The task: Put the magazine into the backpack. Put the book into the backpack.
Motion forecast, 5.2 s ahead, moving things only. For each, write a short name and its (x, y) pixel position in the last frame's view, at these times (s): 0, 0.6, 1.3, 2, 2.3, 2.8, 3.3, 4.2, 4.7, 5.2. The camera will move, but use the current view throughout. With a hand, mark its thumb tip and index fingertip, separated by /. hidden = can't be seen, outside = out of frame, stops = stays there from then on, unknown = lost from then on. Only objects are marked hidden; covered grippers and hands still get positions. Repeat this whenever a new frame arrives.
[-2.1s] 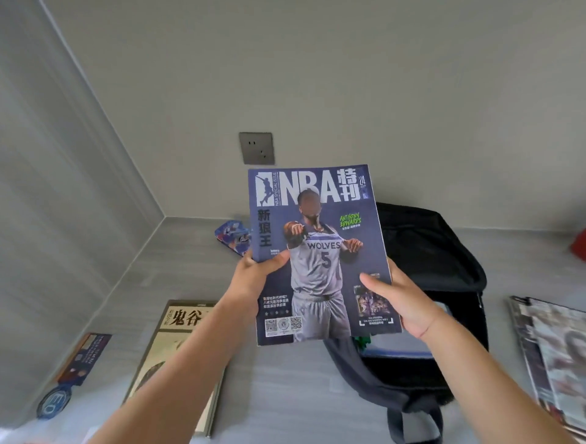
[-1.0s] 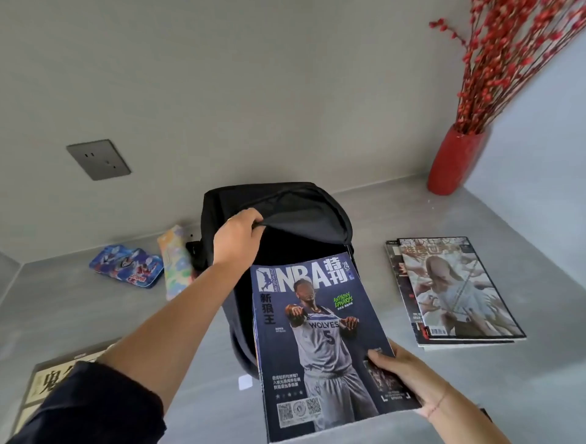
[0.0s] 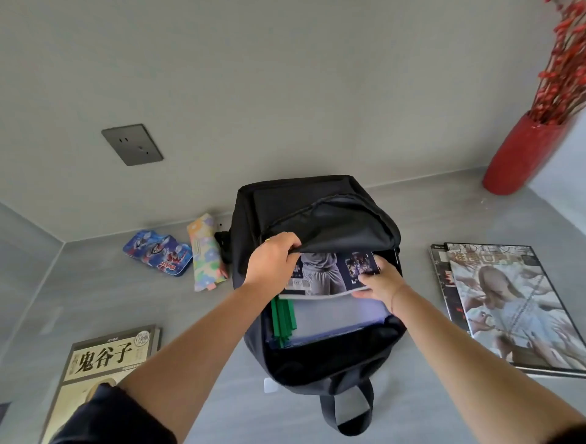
stack of pale illustrated magazines: (513, 307) (513, 307) (499, 307) (530, 270) (522, 275) (406, 302) (349, 326) (332, 269) (318, 284) (318, 284)
beige book with Chinese title: (99, 385) (99, 385) (99, 385) (99, 385) (99, 385) (99, 385) (99, 385) (99, 385) (99, 385) (78, 428)
black Nike backpack: (319, 275) (314, 267) (314, 267) (314, 267) (314, 267) (314, 267) (312, 251) (321, 264) (341, 245) (341, 245)
left hand: (295, 249)/(297, 244) (429, 288)/(425, 267) (485, 289)/(470, 289) (499, 277)/(493, 270) (495, 269)/(485, 260) (322, 273)/(316, 250) (293, 220)/(287, 231) (288, 257)/(285, 258) (110, 362)/(100, 349) (51, 425)/(54, 434)
right hand: (358, 279)/(358, 261) (481, 281)/(476, 276) (558, 325)/(529, 314) (561, 305)/(562, 276) (553, 307)/(549, 291) (461, 337)/(433, 311) (395, 345)/(381, 331) (326, 291)/(328, 312) (167, 350)/(169, 357) (128, 391)/(128, 397)

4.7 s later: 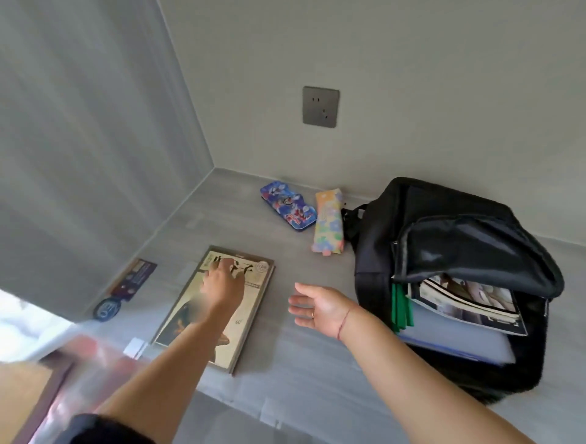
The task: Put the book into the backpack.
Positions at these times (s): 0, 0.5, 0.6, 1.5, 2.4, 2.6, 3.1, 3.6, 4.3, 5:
beige book with Chinese title: (218, 309) (204, 310) (200, 315) (418, 309) outside (574, 413) (535, 385) (481, 293) (467, 283) hidden
black Nike backpack: (449, 279) (449, 279) (449, 279) (449, 279) (402, 268) (407, 268) (407, 261) (419, 287) (426, 290) (428, 288)
left hand: (239, 274)/(231, 261) (182, 299)/(179, 306) (183, 298)/(178, 311) (373, 219)/(349, 216) (436, 282)/(466, 253) (456, 237)/(453, 242) (434, 262)/(439, 243) (463, 234)/(453, 225) (445, 252)/(432, 240) (410, 303)/(427, 320)
right hand: (292, 286)/(293, 293) (243, 303)/(243, 308) (242, 304)/(241, 309) (443, 322)/(442, 297) outside/(582, 389) outside/(568, 387) (576, 401)/(536, 367) (500, 301)/(485, 298) (490, 296)/(496, 288) (505, 292)/(492, 303)

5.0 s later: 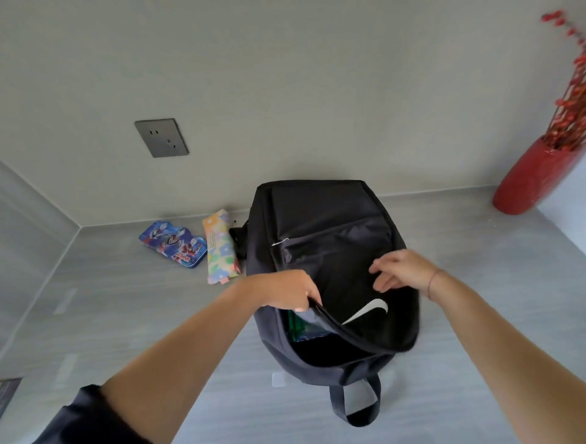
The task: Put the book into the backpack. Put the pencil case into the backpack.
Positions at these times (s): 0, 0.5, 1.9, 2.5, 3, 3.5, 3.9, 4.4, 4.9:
pastel floral pencil case: (220, 247) (220, 247) (220, 247) (220, 247) (221, 239) (266, 191) (358, 243) (367, 252) (328, 227)
black Nike backpack: (330, 275) (337, 278) (337, 272) (338, 266) (338, 266) (338, 266) (328, 276) (333, 271) (337, 269)
left hand: (299, 305)/(320, 314) (278, 251)/(277, 239) (308, 191)/(310, 194) (208, 246)/(209, 249) (225, 250)/(228, 256) (256, 216)/(257, 215) (315, 229)/(310, 202) (320, 198)/(319, 199) (301, 216)/(299, 219)
right hand: (376, 261)/(371, 274) (294, 240)/(298, 232) (352, 270)/(346, 252) (233, 259)/(234, 241) (225, 262)/(234, 258) (249, 217)/(259, 201) (361, 257)/(352, 246) (372, 258)/(357, 259) (336, 217)/(341, 219)

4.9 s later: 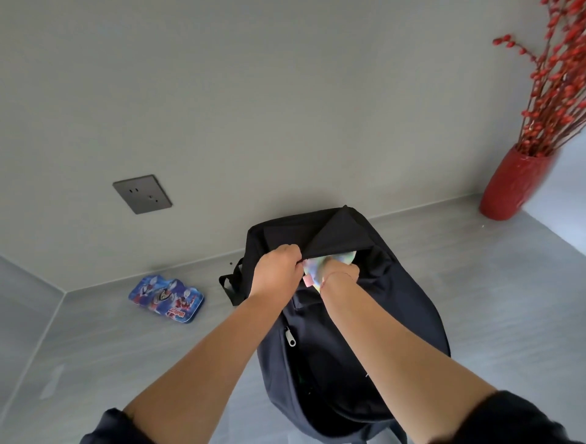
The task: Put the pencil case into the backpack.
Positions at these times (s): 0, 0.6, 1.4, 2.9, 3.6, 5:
blue cartoon tin pencil case: (167, 298) (167, 298) (167, 294) (305, 259) (345, 286) (356, 262)
black Nike backpack: (339, 320) (337, 320) (248, 311) (248, 311) (338, 334) (323, 316)
left hand: (293, 260)/(291, 263) (303, 268)/(300, 271) (189, 309)/(193, 307) (273, 266)/(261, 267) (324, 259)/(321, 253) (290, 304)/(296, 295)
right hand: (329, 254)/(334, 254) (320, 271)/(313, 269) (201, 314)/(193, 319) (309, 250)/(307, 245) (348, 265)/(343, 278) (323, 279)/(318, 281)

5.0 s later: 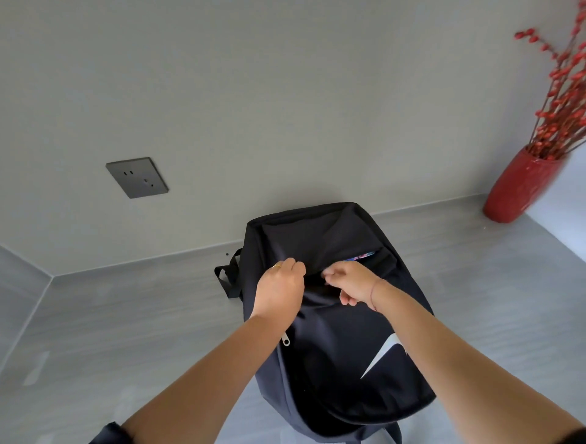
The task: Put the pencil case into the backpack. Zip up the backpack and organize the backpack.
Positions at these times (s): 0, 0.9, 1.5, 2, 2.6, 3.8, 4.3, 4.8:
black Nike backpack: (331, 316) (334, 321) (342, 319) (342, 317) (350, 309) (338, 333) (349, 339) (366, 350)
left hand: (291, 299)/(298, 290) (281, 294)/(281, 278) (309, 287)/(307, 282) (323, 283)/(313, 272) (339, 273)/(333, 271) (287, 336)/(284, 352) (298, 333)/(289, 357) (356, 357)/(345, 345)
right hand: (326, 275)/(320, 277) (290, 289)/(296, 289) (316, 274)/(320, 274) (370, 248)/(370, 248) (402, 243)/(404, 242) (296, 340)/(300, 344) (302, 373)/(304, 394) (389, 429)/(400, 439)

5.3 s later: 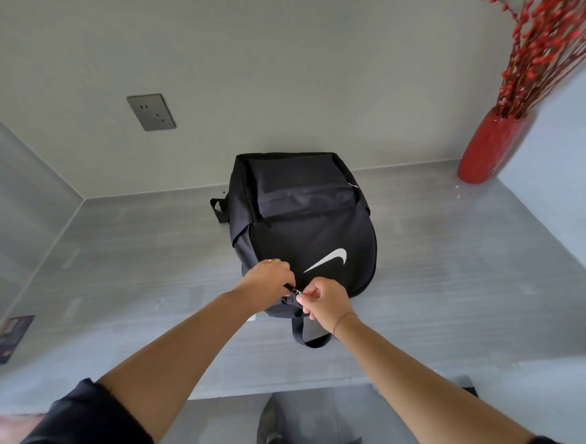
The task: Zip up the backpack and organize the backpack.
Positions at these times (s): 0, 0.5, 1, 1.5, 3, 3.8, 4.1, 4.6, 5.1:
black Nike backpack: (300, 231) (300, 232) (302, 227) (298, 229) (302, 237) (302, 237) (302, 228) (296, 209) (293, 200)
left hand: (292, 285)/(295, 280) (295, 295)/(292, 278) (353, 279)/(346, 274) (377, 245)/(361, 236) (267, 311)/(264, 298) (254, 267)/(236, 282) (272, 271)/(250, 268) (272, 233)/(252, 237) (271, 228)/(263, 222)
right hand: (299, 293)/(302, 298) (372, 289)/(378, 297) (390, 254)/(392, 259) (385, 228)/(391, 234) (372, 247)/(381, 227) (333, 260)/(338, 281) (345, 246)/(347, 242) (350, 196)/(355, 193) (353, 150)/(355, 141)

